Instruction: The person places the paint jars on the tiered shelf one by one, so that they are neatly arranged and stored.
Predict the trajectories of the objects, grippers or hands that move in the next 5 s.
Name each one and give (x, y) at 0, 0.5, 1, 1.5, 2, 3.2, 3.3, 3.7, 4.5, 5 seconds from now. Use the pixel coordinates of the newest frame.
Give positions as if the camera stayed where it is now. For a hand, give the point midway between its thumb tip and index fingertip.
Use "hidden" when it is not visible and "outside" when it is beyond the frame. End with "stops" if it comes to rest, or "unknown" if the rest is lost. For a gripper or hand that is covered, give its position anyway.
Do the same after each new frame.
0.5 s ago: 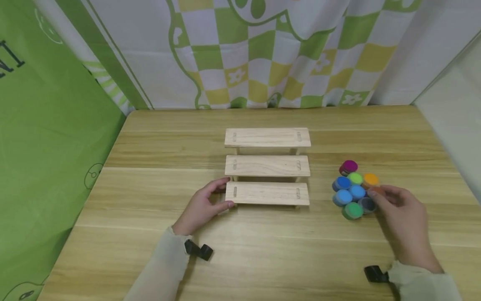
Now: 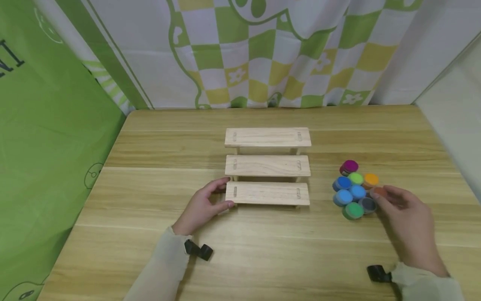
reddish-brown paint jar: (378, 193) (380, 194) (389, 192) (385, 185) (361, 172) (312, 155) (306, 155) (290, 153) (270, 144) (259, 140)
right hand: (379, 189) (379, 193) (385, 189) (381, 183) (359, 172) (312, 157) (307, 157) (291, 155) (271, 146) (261, 143)

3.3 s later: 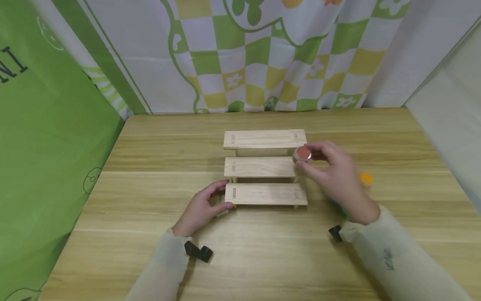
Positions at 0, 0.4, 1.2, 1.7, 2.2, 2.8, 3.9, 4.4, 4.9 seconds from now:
reddish-brown paint jar: (302, 155) (287, 153) (268, 145) (256, 142) (248, 138) (238, 134) stops
right hand: (304, 157) (288, 156) (269, 147) (258, 144) (249, 141) (239, 136) (241, 138) (247, 139) (251, 144)

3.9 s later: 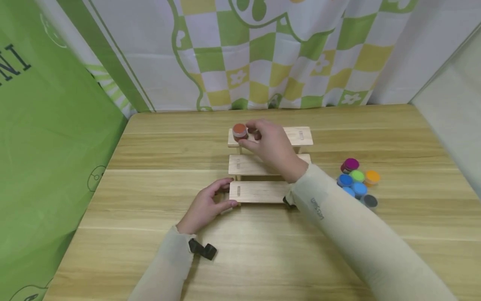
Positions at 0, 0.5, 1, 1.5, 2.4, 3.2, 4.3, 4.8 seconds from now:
right hand: (245, 136) (251, 137) (255, 142) (263, 146) (275, 172) (291, 182) (310, 189) (322, 188)

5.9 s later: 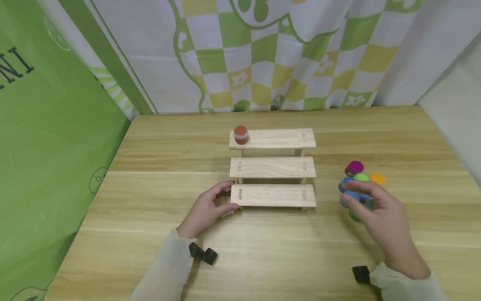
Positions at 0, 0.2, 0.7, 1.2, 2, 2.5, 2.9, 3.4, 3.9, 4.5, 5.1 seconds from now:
black paint jar: (375, 206) (375, 206) (375, 206) (375, 206) (374, 207) (375, 207) (379, 205) (381, 195) (369, 181) (345, 167) (323, 156)
right hand: (346, 190) (351, 189) (359, 190) (371, 192) (373, 204) (374, 204) (380, 202) (381, 193) (369, 181) (346, 166) (326, 154)

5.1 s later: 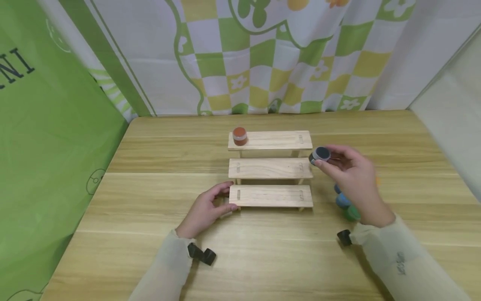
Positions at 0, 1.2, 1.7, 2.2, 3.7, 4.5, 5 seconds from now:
black paint jar: (319, 156) (280, 139) (274, 135) stops
right hand: (322, 155) (282, 139) (276, 136) (274, 135) (290, 143) (311, 157) (334, 166)

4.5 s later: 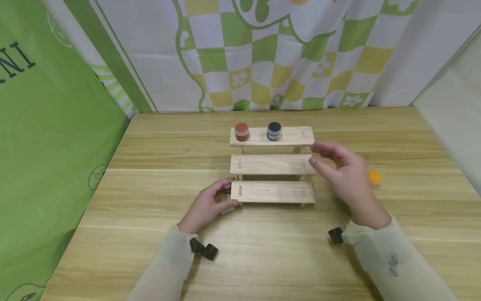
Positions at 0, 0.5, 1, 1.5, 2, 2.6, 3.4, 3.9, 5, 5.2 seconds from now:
orange paint jar: (375, 177) (375, 177) (375, 177) (375, 177) (375, 177) (374, 177) (378, 175) (380, 171) (349, 158) (345, 154)
right hand: (314, 153) (336, 162) (365, 166) (379, 167) (379, 168) (373, 174) (374, 173) (379, 169) (349, 155) (345, 152)

